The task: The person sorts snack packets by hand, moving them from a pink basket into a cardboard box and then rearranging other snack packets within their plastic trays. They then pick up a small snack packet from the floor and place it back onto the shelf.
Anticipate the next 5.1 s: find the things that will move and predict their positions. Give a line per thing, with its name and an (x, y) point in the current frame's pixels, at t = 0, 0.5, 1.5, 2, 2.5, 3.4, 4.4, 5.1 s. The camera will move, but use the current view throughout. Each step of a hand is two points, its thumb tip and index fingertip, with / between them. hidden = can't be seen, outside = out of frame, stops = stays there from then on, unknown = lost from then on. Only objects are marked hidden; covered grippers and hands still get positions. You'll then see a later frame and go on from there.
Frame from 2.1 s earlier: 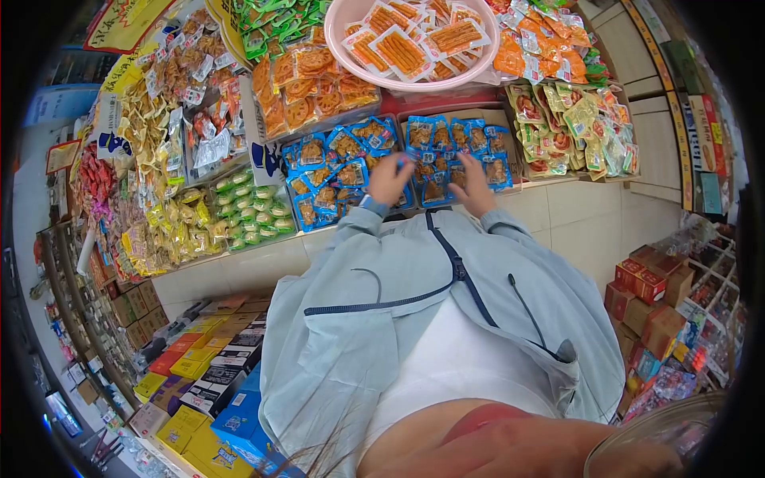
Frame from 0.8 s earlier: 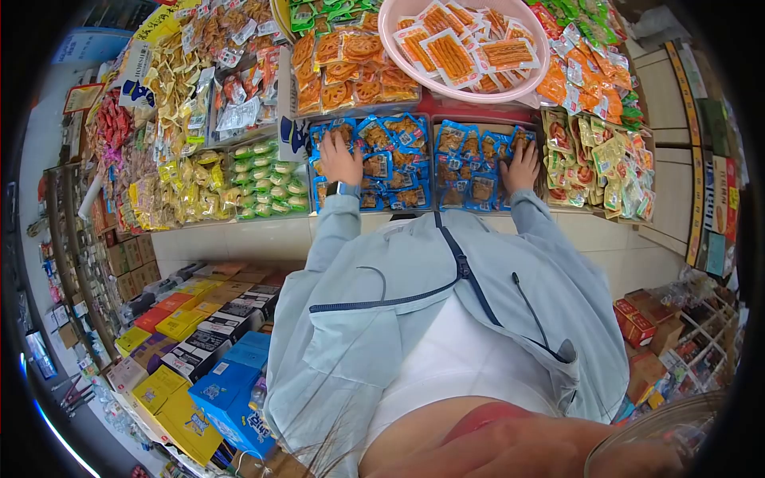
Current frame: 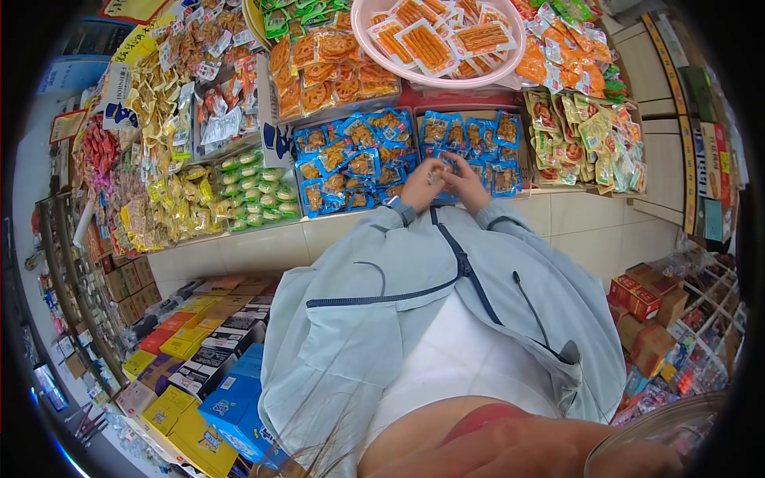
blue snack packet: (442, 166) (459, 128) stops
blue snack packet: (336, 154) (333, 149) (452, 170) (496, 159) (496, 156) (504, 161) (492, 156) hidden
blue snack packet: hidden hidden hidden hidden hidden (360, 164) (355, 158) (463, 150)
left hand: (441, 179)/(434, 159) (353, 156)/(341, 141) (445, 187)/(440, 156) (395, 179)/(398, 154) (390, 174)/(392, 158) (426, 177)/(423, 168) (372, 166)/(359, 148) (407, 171)/(401, 158)
right hand: (445, 175)/(445, 155) (468, 149)/(460, 126) (461, 169)/(465, 152) (485, 170)/(486, 150) (486, 167)/(487, 147) (496, 172)/(516, 150) (493, 175)/(505, 154) (452, 156)/(465, 135)

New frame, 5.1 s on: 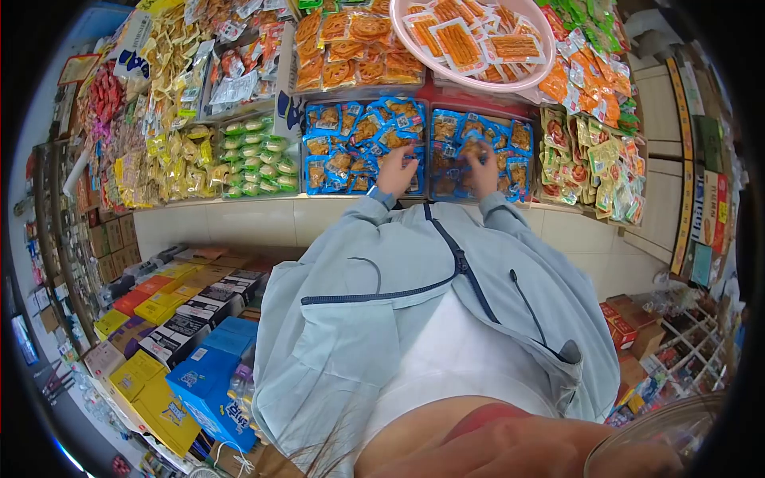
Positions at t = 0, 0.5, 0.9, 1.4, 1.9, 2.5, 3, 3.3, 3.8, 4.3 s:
blue snack packet: (475, 152) (475, 128) (467, 126) (489, 135) hidden hidden hidden hidden hidden hidden
blue snack packet: hidden hidden (340, 166) (386, 159) (502, 135) (498, 131) stops
blue snack packet: hidden hidden hidden (319, 172) (319, 172) (316, 171) (316, 172) (396, 163) (452, 172) (500, 155)
left hand: (415, 162)/(411, 148) (380, 169)/(372, 152) (357, 172)/(340, 149) (392, 173)/(382, 147) (391, 178)/(379, 152) (339, 180)/(318, 166) (329, 176)/(310, 167) (400, 172)/(390, 160) (436, 184)/(445, 169) (403, 172)/(407, 162)
right hand: (462, 156)/(478, 138) (467, 147)/(477, 123) (455, 154)/(464, 124) (434, 176)/(431, 153) (499, 134)/(514, 125) (488, 138)/(491, 121) (461, 183)/(453, 166) (439, 186)/(434, 162) (447, 178)/(452, 168) (507, 159)/(513, 155)

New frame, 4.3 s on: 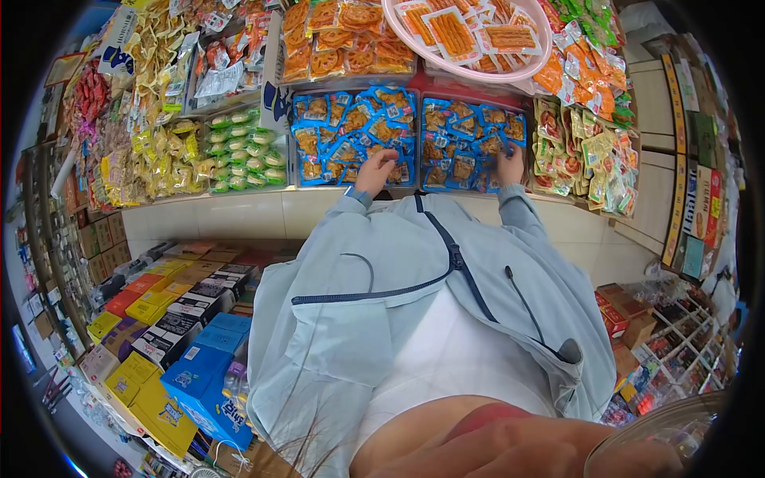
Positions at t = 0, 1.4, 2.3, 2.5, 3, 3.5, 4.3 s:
blue snack packet: hidden hidden (357, 153) (414, 162) (511, 164) stops
left hand: (393, 163)/(397, 153) (383, 169)/(385, 156) (370, 160)/(361, 143) (417, 171)/(414, 159) (409, 173)/(414, 162) (393, 168)/(397, 159) (390, 166)/(394, 158)
right hand: (499, 150)/(505, 146) (465, 185)/(464, 167) (456, 191)/(449, 173) (438, 186)/(436, 160) (499, 179)/(517, 165) (496, 193)/(516, 176) (491, 164)/(520, 151)

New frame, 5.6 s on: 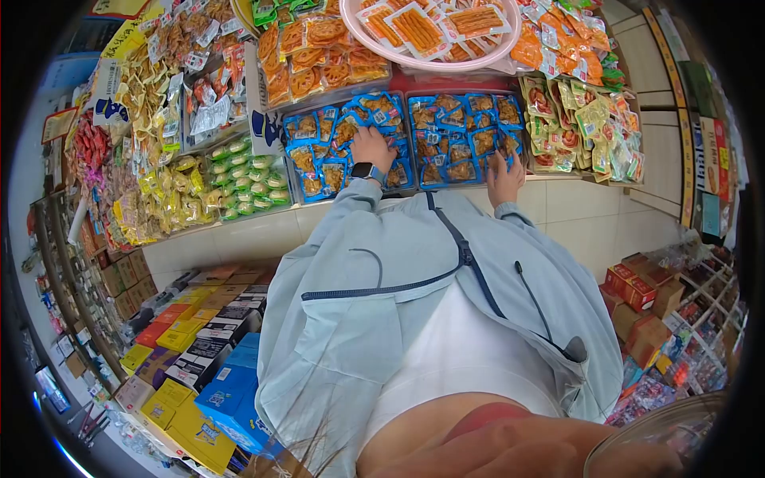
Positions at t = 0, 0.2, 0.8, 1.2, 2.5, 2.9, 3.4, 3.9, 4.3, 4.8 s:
blue snack packet: (371, 134) (374, 143) (476, 166) (518, 170) (507, 168) stops
blue snack packet: hidden hidden hidden hidden hidden (303, 128) (311, 121) (418, 158) (427, 147) (427, 150)
left hand: (392, 150)/(374, 133) (384, 151)/(374, 139) (454, 173)/(455, 151) (440, 170)/(443, 152) (359, 157)/(351, 141) (317, 143)/(301, 127) (316, 134)/(317, 120) (361, 173)/(367, 168) (344, 184)/(349, 177) (318, 177)/(307, 162)
right hand: (491, 170)/(496, 152) (488, 173)/(491, 155) (482, 174)/(481, 168) (516, 177)/(533, 175) (487, 176)/(514, 160) (455, 180)/(471, 153) (391, 181)/(393, 149) (414, 169)/(415, 148) (414, 170)/(418, 147) (423, 169)/(418, 148)

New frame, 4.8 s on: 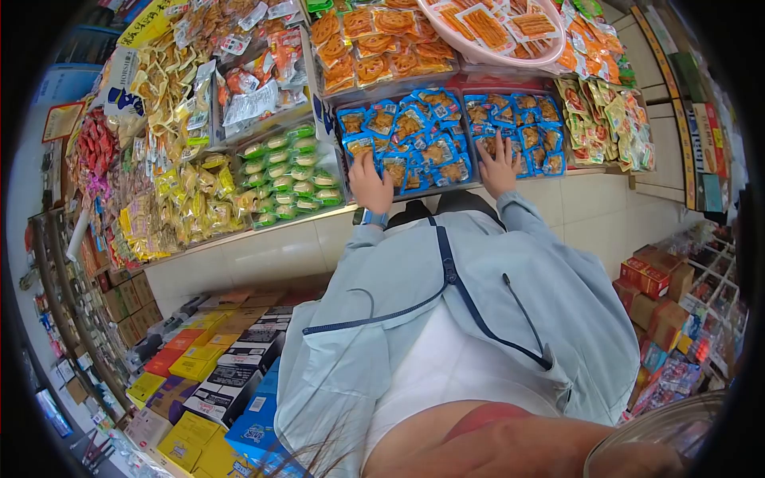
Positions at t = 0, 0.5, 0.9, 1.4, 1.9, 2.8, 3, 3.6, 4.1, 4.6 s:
blue snack packet: (360, 148) (366, 149) (435, 166) (533, 133) (527, 137) hidden hidden hidden hidden hidden
blue snack packet: hidden hidden hidden hidden hidden (390, 173) (390, 174) (407, 181) (496, 113) (489, 116)
left hand: (383, 170)/(371, 153) (373, 161)/(369, 145) (440, 174)/(432, 152) (398, 189)/(387, 165) (392, 187)/(386, 165) (400, 188)/(385, 167) (399, 189)/(384, 167) (417, 188)/(403, 162) (390, 180)/(381, 158) (395, 172)/(375, 148)
right hand: (483, 163)/(479, 142) (463, 170)/(460, 146) (436, 180)/(434, 155) (521, 139)/(536, 126) (435, 175)/(426, 150) (506, 121)/(517, 104) (490, 131)/(502, 112) (418, 195)/(405, 160) (482, 124)/(488, 106) (475, 137)/(476, 113)

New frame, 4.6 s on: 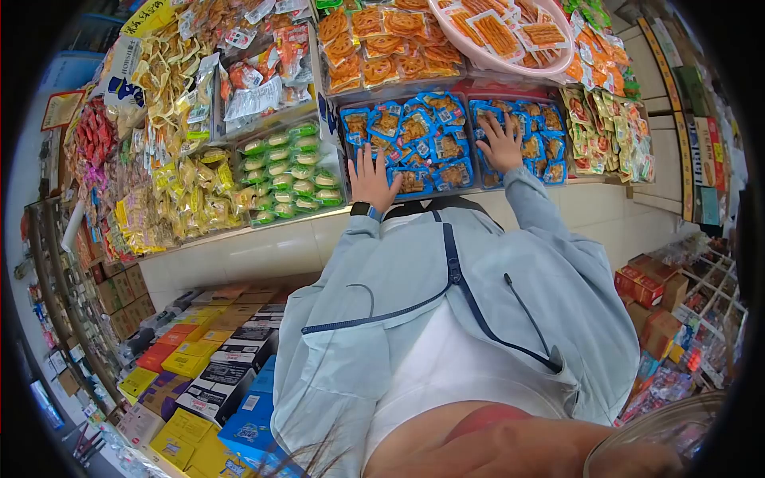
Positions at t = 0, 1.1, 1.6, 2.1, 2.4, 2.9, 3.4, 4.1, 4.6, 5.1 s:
right hand: (479, 143)/(480, 119) (512, 129)/(529, 113) (507, 137)/(522, 119) (481, 158)/(492, 136) (450, 152)/(451, 121) (449, 145)/(440, 129) (486, 151)/(503, 130) (447, 171)/(448, 144) (448, 167)/(450, 151) (452, 167)/(447, 146)

